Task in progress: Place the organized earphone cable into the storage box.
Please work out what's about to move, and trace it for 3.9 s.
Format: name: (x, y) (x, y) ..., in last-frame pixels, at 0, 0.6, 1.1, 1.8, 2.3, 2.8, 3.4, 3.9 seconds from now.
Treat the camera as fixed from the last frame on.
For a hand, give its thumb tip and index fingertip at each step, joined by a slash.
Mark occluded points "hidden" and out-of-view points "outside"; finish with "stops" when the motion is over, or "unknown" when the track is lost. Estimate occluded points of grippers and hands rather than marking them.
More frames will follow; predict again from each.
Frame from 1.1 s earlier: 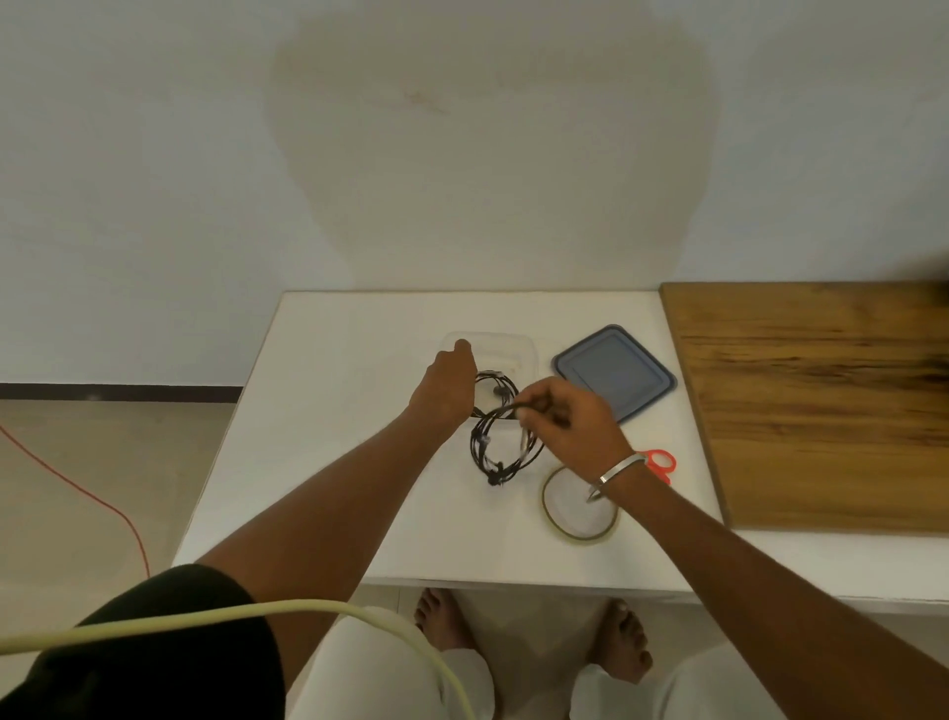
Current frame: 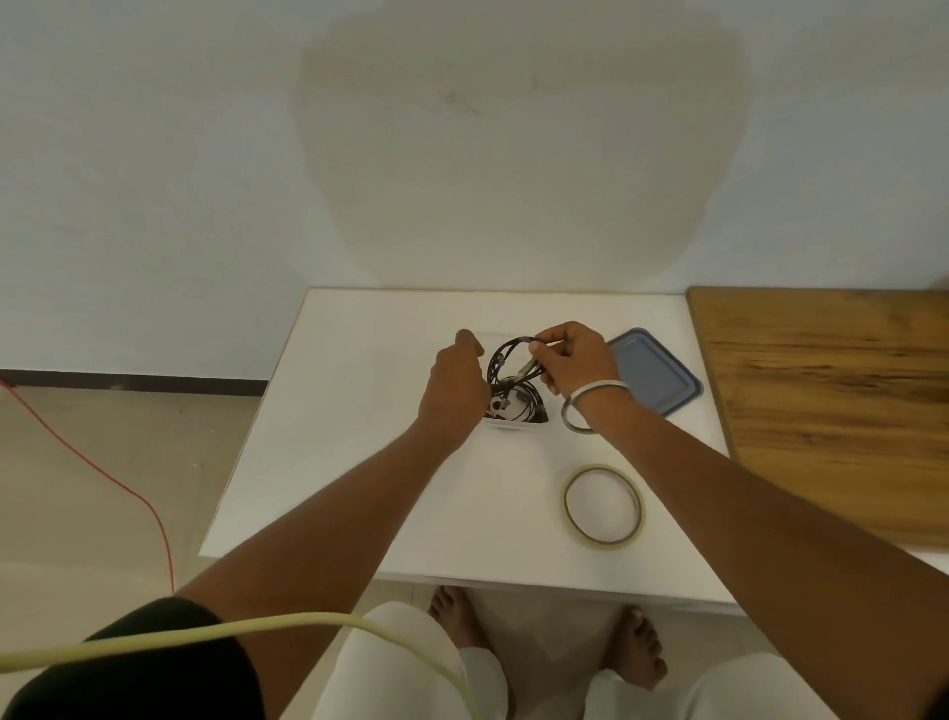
coiled black earphone cable: (515, 371) (511, 395) (517, 397) (517, 397) (517, 397) hidden hidden hidden
clear plastic storage box: (512, 383) (510, 384) (510, 384) (510, 384) (510, 384) (516, 418) stops
blue-grey square lid: (647, 374) (647, 374) (638, 371) (632, 340) (568, 338) (521, 376) stops
left hand: (468, 381)/(477, 355) (458, 389)/(458, 387) (464, 390)/(457, 381) (463, 384)/(460, 386) (465, 372)/(468, 390) (480, 375)/(472, 386) (477, 377)/(476, 390) (482, 387)/(478, 392)
right hand: (535, 344)/(540, 342) (538, 366)/(536, 365) (601, 416)/(616, 393) (650, 364)/(654, 341) (628, 352)/(617, 338) (572, 381)/(579, 367) (569, 385)/(578, 374) (568, 385)/(567, 380)

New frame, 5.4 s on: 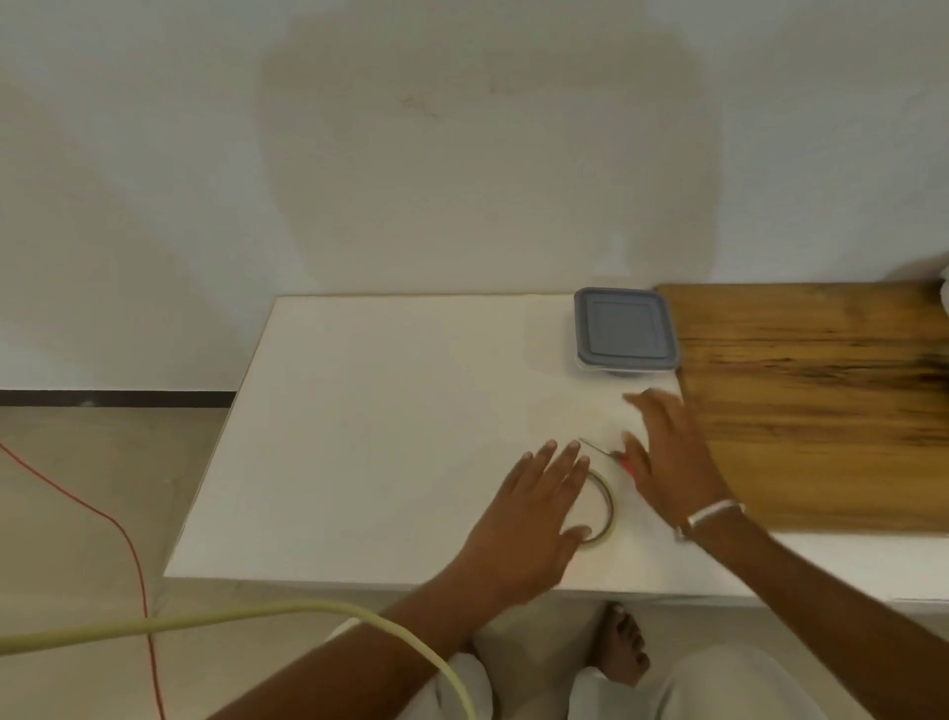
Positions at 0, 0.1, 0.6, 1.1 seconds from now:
roll of tape: (578, 508) (578, 509) (581, 459) (588, 436)
red-handled scissors: (621, 460) (628, 457) (672, 437) (666, 436)
left hand: (585, 519)/(583, 452) (588, 535)/(586, 467) (592, 487)/(585, 432) (606, 464)/(599, 411)
right hand: (629, 433)/(630, 398) (620, 483)/(603, 438) (625, 469)/(640, 425) (613, 442)/(649, 420)

